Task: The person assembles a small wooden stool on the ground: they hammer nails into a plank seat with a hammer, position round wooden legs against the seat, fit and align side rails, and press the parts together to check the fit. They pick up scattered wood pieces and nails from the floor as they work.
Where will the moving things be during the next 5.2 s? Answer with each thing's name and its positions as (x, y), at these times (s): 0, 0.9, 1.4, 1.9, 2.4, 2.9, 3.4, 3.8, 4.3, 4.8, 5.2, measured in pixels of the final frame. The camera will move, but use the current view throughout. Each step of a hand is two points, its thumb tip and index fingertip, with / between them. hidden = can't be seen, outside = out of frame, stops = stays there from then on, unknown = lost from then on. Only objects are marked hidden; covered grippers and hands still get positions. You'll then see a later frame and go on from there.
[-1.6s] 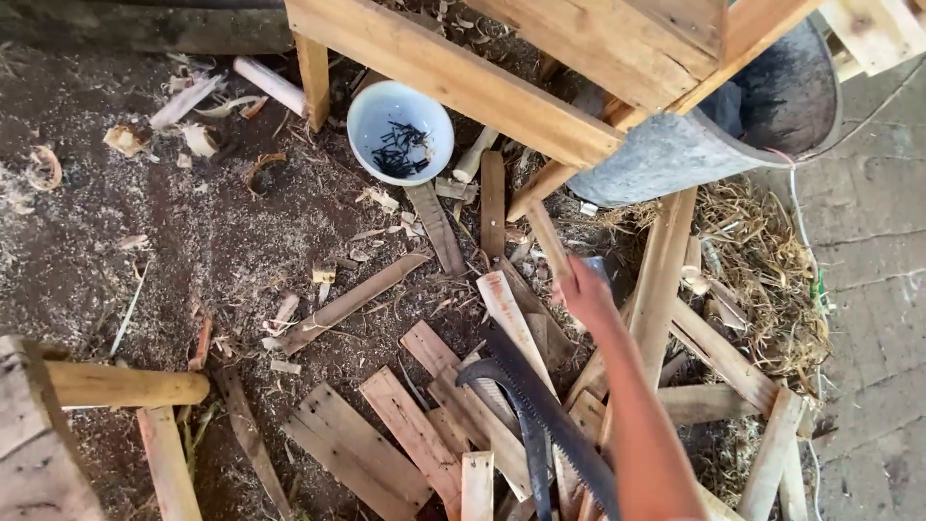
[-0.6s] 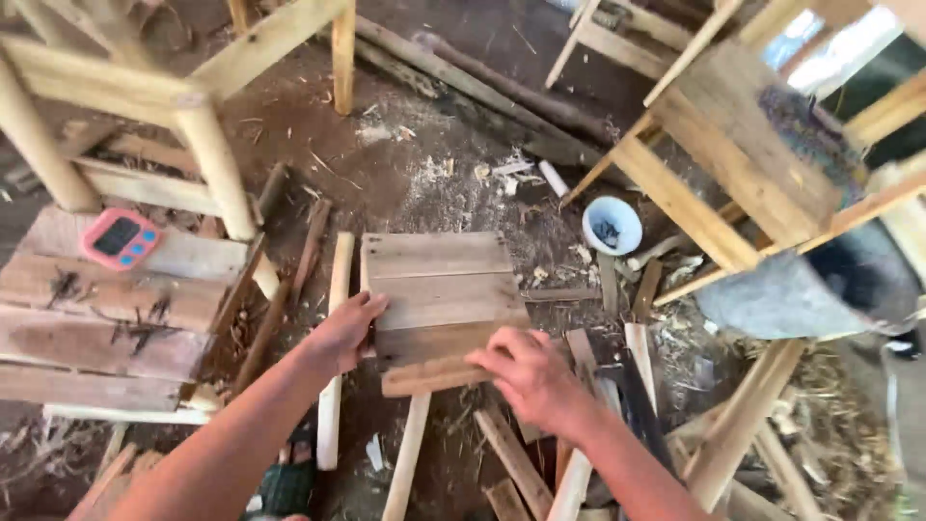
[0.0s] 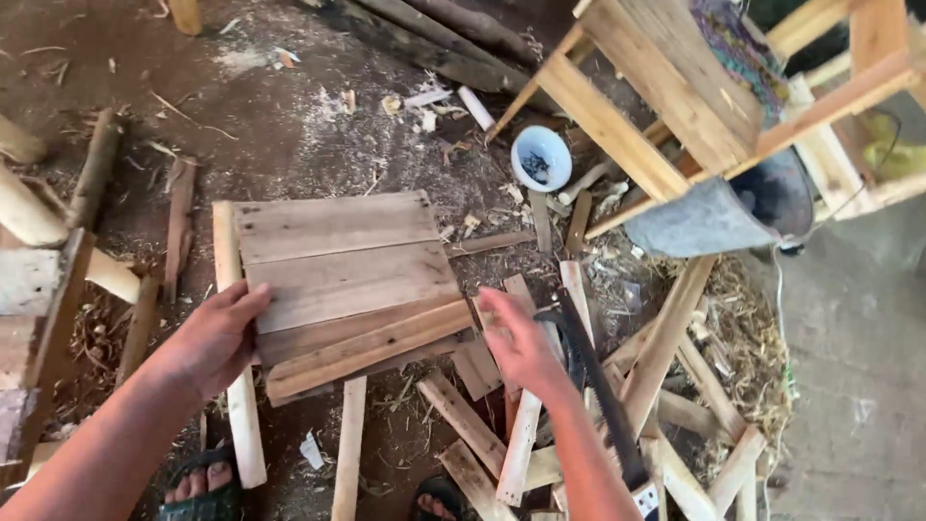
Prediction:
short flat wooden slat: (370, 349) (371, 329) (382, 346) (364, 351) (373, 344) (362, 341) (445, 374) (402, 375) (402, 368) (351, 412) (397, 414)
three-plank stool seat: (352, 282) (366, 275) (364, 272) (359, 273) (349, 274) (360, 267) (371, 215) (362, 157) (327, 98) stops
two-leg stool frame with crossbar: hidden hidden hidden hidden hidden hidden hidden (344, 215) (322, 159) stops
left hand: (268, 282)/(271, 277) (266, 283)/(278, 278) (263, 280)/(276, 279) (263, 282)/(272, 279) (263, 284)/(259, 278) (267, 277)/(273, 273) (270, 212)/(285, 223) (262, 138)/(278, 160) (335, 305)/(336, 304) (361, 420)/(369, 388) (385, 440)/(389, 458)
right hand: (488, 329)/(482, 289) (459, 330)/(447, 315) (470, 330)/(446, 328) (451, 320)/(426, 315) (451, 350)/(439, 309) (430, 341)/(418, 312) (467, 417)/(451, 388) (424, 424)/(414, 407) (416, 417)/(395, 412) (379, 468)/(382, 425) (422, 388)/(435, 395)

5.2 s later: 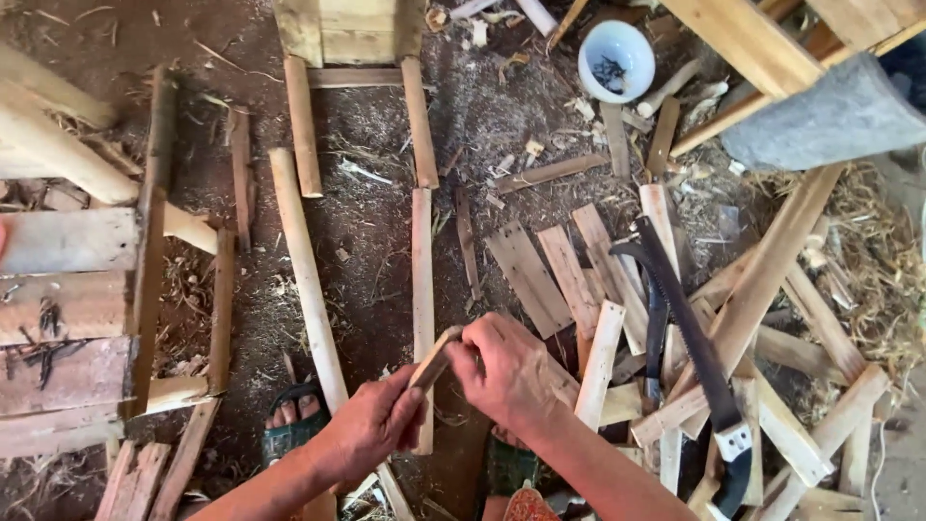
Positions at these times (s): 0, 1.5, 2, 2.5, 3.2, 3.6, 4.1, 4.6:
short flat wooden slat: (431, 365) hidden (324, 386) (384, 380) (383, 377) (383, 378) (393, 377) (383, 378)
dark-handled claw hammer: hidden outside outside (521, 467) (428, 352) (427, 359) (490, 411) (503, 390)
right hand: (455, 340)/(469, 346) outside outside unknown

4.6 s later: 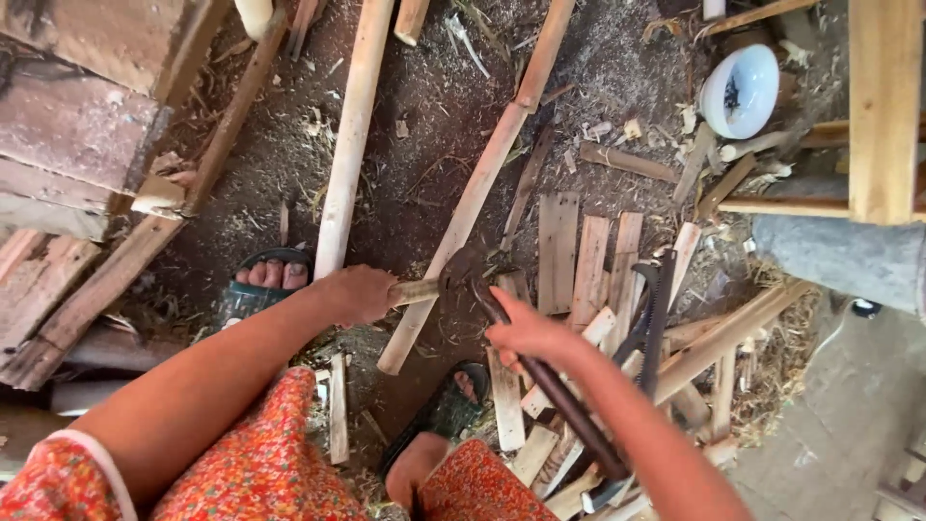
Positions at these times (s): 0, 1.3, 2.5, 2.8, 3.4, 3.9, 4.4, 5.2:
short flat wooden slat: (405, 292) (257, 254) (242, 272) (139, 282) (124, 313) (154, 310) (163, 300) (129, 309)
dark-handled claw hammer: (543, 373) (422, 380) (553, 268) (524, 285) (447, 278) (424, 281) (484, 318) (535, 321)
left hand: (392, 293)/(383, 300) (347, 254)/(337, 251) (383, 245)/(362, 262) (356, 270)/(373, 252) (333, 273)/(334, 261) (341, 275)/(330, 263) (330, 274)/(339, 256) (374, 310)/(380, 305)
right hand: (490, 327)/(494, 288) (423, 369)/(392, 351) (550, 265)/(555, 262) (505, 264)/(505, 268) (406, 258)/(414, 272) (373, 261)/(383, 277) (516, 297)/(516, 312) (556, 313)/(558, 321)

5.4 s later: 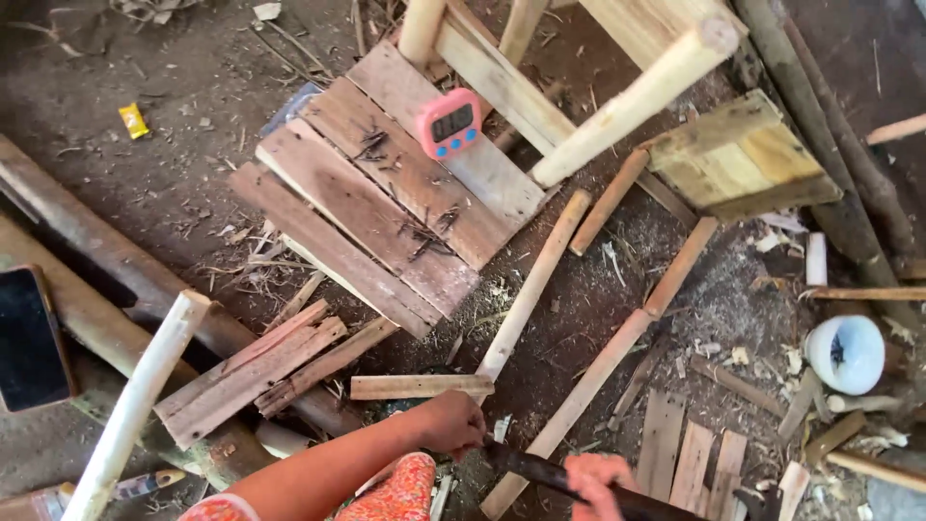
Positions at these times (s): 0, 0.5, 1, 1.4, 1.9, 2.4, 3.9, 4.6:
short flat wooden slat: (421, 386) (421, 386) (368, 383) (466, 366) (439, 426) (494, 381) (374, 386) (514, 318)
three-plank stool seat: (741, 156) (741, 156) (741, 156) (741, 156) (741, 156) (741, 156) (758, 169) (698, 347)
two-leg stool frame with crossbar: (658, 210) (658, 210) (658, 210) (658, 210) (658, 210) (658, 210) (680, 220) (604, 267)
round wooden leg: (534, 287) (534, 287) (534, 287) (534, 287) (537, 390) (535, 402) (459, 385) (459, 385)
round wooden leg: (570, 410) (570, 410) (570, 410) (574, 456) (549, 462) (536, 460) (534, 431) (534, 431)
dark-handled claw hammer: (586, 485) (646, 511) hidden hidden hidden hidden hidden hidden
left hand: (474, 434)/(472, 443) (414, 237)/(416, 231) (372, 403)/(384, 361) (455, 400)/(472, 346) (435, 443)/(449, 382) (497, 406)/(483, 358) (360, 408)/(368, 393) (539, 309)/(532, 315)
right hand: (586, 480)/(597, 488) outside unknown

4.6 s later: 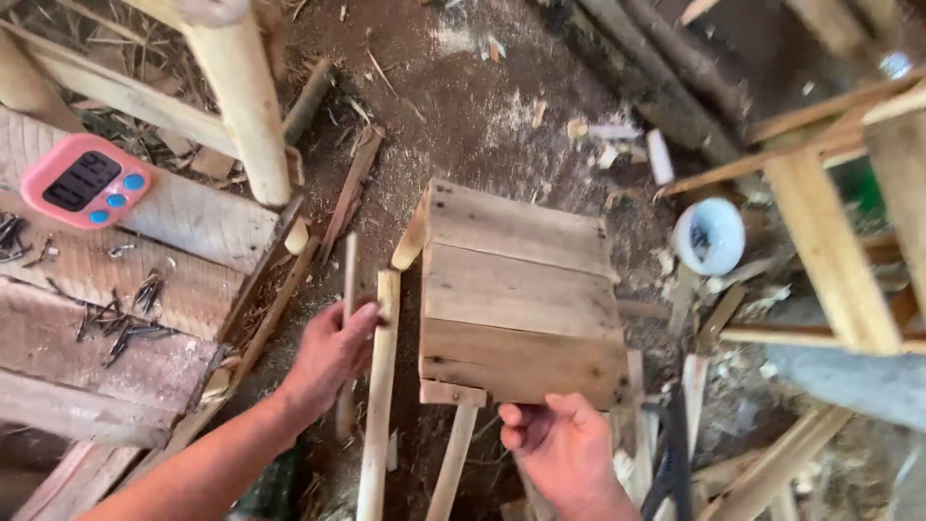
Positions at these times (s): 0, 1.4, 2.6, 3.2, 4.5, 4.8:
short flat wooden slat: (347, 336) (422, 304) (390, 304) (387, 340) (410, 290) (404, 334)
three-plank stool seat: (521, 297) (493, 250) (483, 269) (480, 292) (472, 257) (459, 285)
round wooden leg: (379, 405) (392, 445) hidden outside (372, 485) (372, 485)
round wooden leg: (453, 463) (439, 464) hidden outside (440, 491) (440, 491)
left hand: (372, 313)/(381, 315) (484, 295)/(461, 271) (427, 280)/(433, 286) (426, 323)/(423, 304) (440, 303)/(420, 255) (434, 337)/(416, 274)
right hand: (555, 396)/(529, 376) (412, 402)/(434, 356) unknown

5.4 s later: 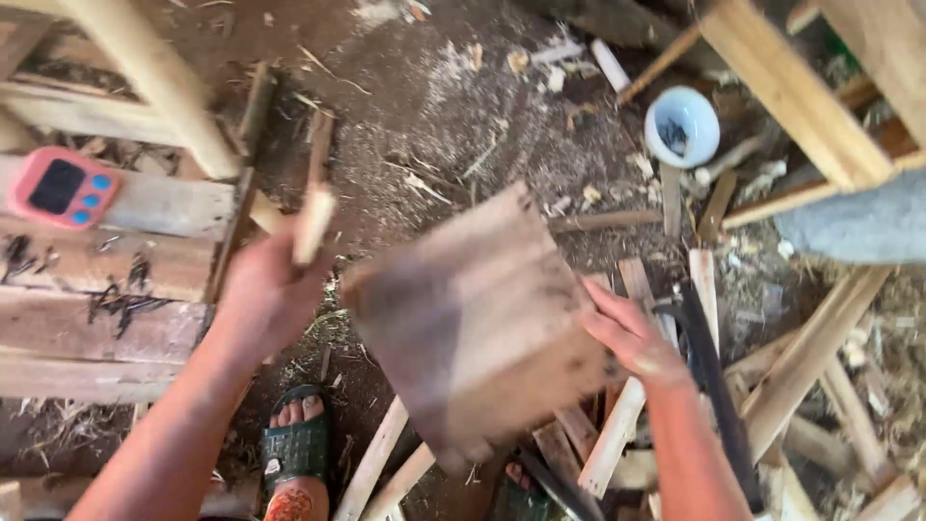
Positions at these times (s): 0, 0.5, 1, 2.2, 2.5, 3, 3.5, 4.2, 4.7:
short flat wooden slat: (308, 239) (327, 376) (257, 414) (298, 232) (301, 249) (307, 262) (226, 303) (233, 449) (276, 431)
three-plank stool seat: (477, 321) (443, 313) (403, 279) (365, 322) (367, 349) (367, 361) (381, 363) (559, 325) (632, 304)
two-leg stool frame with crossbar: hidden hidden hidden hidden hidden hidden (330, 488) (357, 442) (388, 420)
left hand: (343, 261)/(330, 244) (344, 339)/(358, 325) (304, 427)/(340, 424) (309, 240)/(306, 211) (309, 256)/(305, 225) (310, 279)/(310, 249) (267, 297)/(274, 274) (241, 456)/(304, 431) (287, 450)/(325, 434)
right hand: (584, 319)/(579, 279) (609, 164)/(586, 149) (516, 295)/(495, 275) (461, 238)/(458, 236) (467, 252)/(464, 249) (471, 276)/(468, 274) (488, 294)/(468, 286) (559, 325)/(549, 330) (581, 315)/(571, 311)

